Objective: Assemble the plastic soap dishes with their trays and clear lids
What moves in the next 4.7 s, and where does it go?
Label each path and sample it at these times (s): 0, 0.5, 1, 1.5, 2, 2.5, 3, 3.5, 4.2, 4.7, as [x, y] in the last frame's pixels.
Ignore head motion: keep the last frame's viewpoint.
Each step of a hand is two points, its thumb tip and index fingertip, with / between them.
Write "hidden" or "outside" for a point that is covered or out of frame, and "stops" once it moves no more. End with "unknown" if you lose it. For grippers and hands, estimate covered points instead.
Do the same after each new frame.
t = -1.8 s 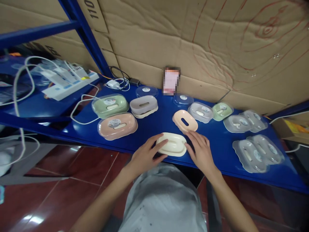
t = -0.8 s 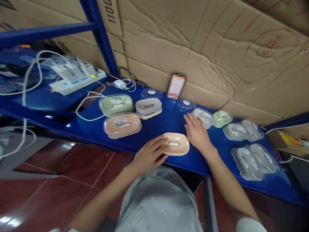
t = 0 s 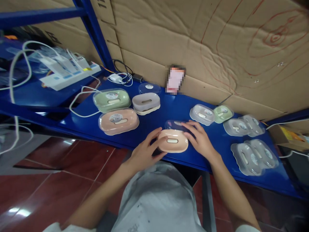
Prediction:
peach soap dish tray: [173, 140] [172, 141] [172, 143] [172, 142] [222, 119] [231, 113] stops
clear lid with sticker: [177, 126] [173, 139] [173, 141] [172, 140] [223, 117] [232, 111] stops
grey soap dish tray: [146, 102] [146, 102] [146, 102] [146, 102] [147, 101] [173, 121] [187, 122] [180, 131] [175, 136] [176, 138]
cream soap dish base: [148, 111] [148, 111] [148, 111] [148, 111] [162, 121] [176, 130] [180, 135] [178, 142] hidden hidden
clear lid with sticker: [150, 88] [150, 88] [150, 88] [150, 88] [150, 88] [150, 88] [150, 88] [150, 88] [150, 88] [167, 114]
left hand: [165, 152]/[167, 139] [164, 152]/[167, 138] [165, 154]/[167, 137] [165, 154]/[168, 136] [158, 119]/[158, 106] [171, 131]/[180, 125] [174, 110]/[178, 103] [173, 140]/[175, 124] [167, 146]/[173, 136] [169, 149]/[173, 139]
right hand: [184, 135]/[180, 124] [181, 154]/[173, 144] [176, 156]/[170, 144] [174, 156]/[169, 145] [219, 130]/[223, 118] [198, 131]/[197, 118] [192, 131]/[186, 126] [184, 139]/[178, 135] [160, 105]/[155, 100] [167, 121]/[166, 111]

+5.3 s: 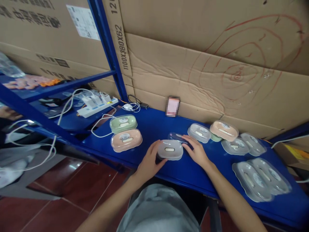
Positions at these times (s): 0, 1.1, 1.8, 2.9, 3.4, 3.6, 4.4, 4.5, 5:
grey soap dish tray: [170, 150] [169, 143] [181, 130] [181, 130] [178, 134] [176, 137] [168, 132] stops
clear lid with sticker: [179, 138] [170, 140] [181, 128] [181, 128] [180, 132] [182, 125] stops
peach soap dish tray: [127, 140] [127, 140] [162, 138] [194, 124] [200, 123] stops
cream soap dish base: hidden hidden hidden [176, 150] [173, 153] [173, 153] [173, 153] [173, 153] [169, 154]
clear lid with sticker: [126, 137] [126, 137] [161, 135] [168, 123] stops
green soap dish tray: [124, 124] [124, 124] [124, 124] [124, 124] [136, 127] [147, 134] [153, 122] [154, 124] [148, 122]
clear lid with sticker: [124, 121] [124, 121] [124, 121] [124, 121] [137, 124] [146, 121] [146, 118] stops
left hand: [165, 157]/[163, 141] [156, 151]/[157, 141] [162, 143]/[164, 137] [161, 155]/[164, 150] [140, 127]/[140, 121] [148, 124]/[148, 120] [152, 131]/[154, 128] [153, 131]/[156, 127] [171, 165]/[175, 158]
right hand: [184, 144]/[181, 136] [175, 152]/[171, 142] [175, 153]/[172, 143] [192, 130]/[190, 127] [184, 134]/[181, 128] [185, 135]/[181, 131] [196, 132]/[195, 124] [199, 132]/[199, 126] [194, 139]/[194, 134]

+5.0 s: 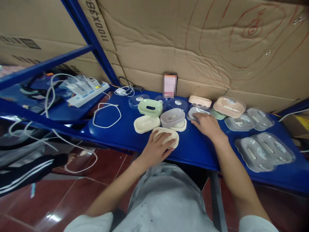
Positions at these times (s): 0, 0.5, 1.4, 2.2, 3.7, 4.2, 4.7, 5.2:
peach soap dish tray: [229, 107] [229, 107] [218, 109] [208, 136] [192, 112] stops
clear lid with sticker: [230, 104] [230, 104] [219, 107] [211, 99] stops
cream soap dish base: [165, 137] [156, 133] stops
lavender soap dish tray: [197, 115] [189, 114] [187, 118] stops
grey soap dish tray: [239, 122] [239, 122] [239, 122] [239, 122] [232, 125] [230, 119] [223, 124] [223, 124]
clear lid with sticker: [242, 120] [242, 120] [242, 120] [242, 120] [234, 124] hidden hidden hidden
left hand: [171, 146]/[174, 140] [163, 144]/[170, 141] [166, 144]/[170, 141] stops
right hand: [195, 119]/[194, 115] [190, 118]/[186, 114] [218, 108]/[219, 103] [204, 127]/[206, 124] [230, 129]/[230, 125] [241, 121]/[235, 119] [225, 111]/[222, 102] [222, 114]/[221, 102]

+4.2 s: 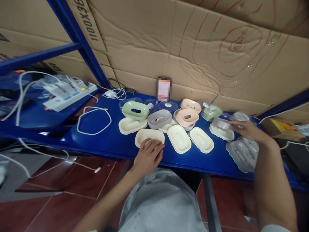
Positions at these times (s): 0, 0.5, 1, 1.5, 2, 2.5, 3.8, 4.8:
grey soap dish tray: [262, 149] [262, 149] [262, 149] [262, 149] [262, 149] [253, 142] [170, 135] [177, 104]
clear lid with sticker: [262, 147] [262, 147] [262, 147] [262, 147] [262, 147] [256, 141] [189, 120] hidden
left hand: [161, 150]/[165, 146] [161, 150]/[165, 146] [161, 150]/[165, 146] [160, 150]/[165, 146] [160, 151]/[165, 146] [160, 151]/[165, 146] [172, 141]/[159, 122] [140, 103]/[125, 92]
right hand: [229, 124]/[224, 123] [215, 115]/[213, 107] [212, 118]/[212, 107] [212, 116]/[212, 115] [210, 111]/[208, 110] [242, 140]/[246, 125] [183, 131]/[179, 118] [215, 118]/[212, 112]

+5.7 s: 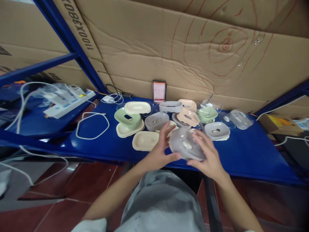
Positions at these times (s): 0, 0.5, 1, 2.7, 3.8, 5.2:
cream soap dish base: [173, 141] [173, 141] [173, 141] [173, 141] [173, 141] [179, 155]
grey soap dish tray: [187, 144] [167, 132] [174, 119] [191, 104] stops
clear lid with sticker: [187, 142] [184, 110] hidden hidden hidden hidden
grey soap dish tray: [240, 119] [240, 119] [240, 119] [242, 114] [167, 133] [170, 105]
cream soap dish base: hidden hidden hidden [234, 115] [166, 142] [158, 116]
clear lid with sticker: [242, 117] [242, 117] [242, 117] [247, 112] [188, 98] [188, 98]
left hand: [179, 156]/[169, 123] [165, 135]/[157, 121] [171, 141]/[159, 119] [181, 159]/[176, 138] [169, 145]/[152, 122] [169, 167]/[176, 160]
right hand: [189, 161]/[195, 134] [189, 110]/[190, 99] [186, 122]/[181, 118] [242, 121]/[253, 113] [178, 141]/[169, 135] [196, 166]/[188, 160]

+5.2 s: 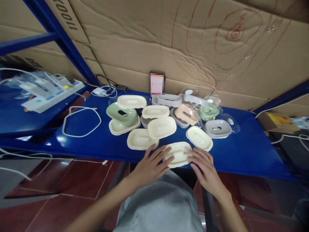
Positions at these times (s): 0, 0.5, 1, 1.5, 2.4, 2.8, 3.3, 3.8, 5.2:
cream soap dish base: [142, 139] [142, 139] [142, 139] [142, 139] [142, 139] [142, 139] [142, 139] [142, 139] [145, 146]
cream soap dish base: [178, 155] [177, 152] [175, 159] [177, 161] [178, 163] hidden hidden hidden hidden
grey soap dish tray: [217, 128] [218, 134] [172, 149] [172, 152] [173, 152] [171, 153] [170, 154] [172, 154] [252, 146]
clear lid with sticker: [230, 122] [230, 122] [230, 122] [230, 122] [207, 144] [176, 151] [176, 150] [177, 151] [254, 143]
left hand: [167, 166]/[174, 159] [166, 163]/[173, 158] [168, 168]/[170, 157] [166, 163]/[168, 157] [167, 164]/[168, 152] [167, 165]/[168, 150] [167, 163]/[169, 149] [167, 163]/[170, 150] [143, 160]/[146, 154]
right hand: [195, 165]/[187, 159] [215, 147]/[215, 141] [178, 163]/[169, 158] [219, 146]/[216, 137] [215, 158]/[216, 145] [185, 166]/[180, 155] [186, 163]/[181, 152] [186, 163]/[184, 152] [245, 154]/[264, 149]

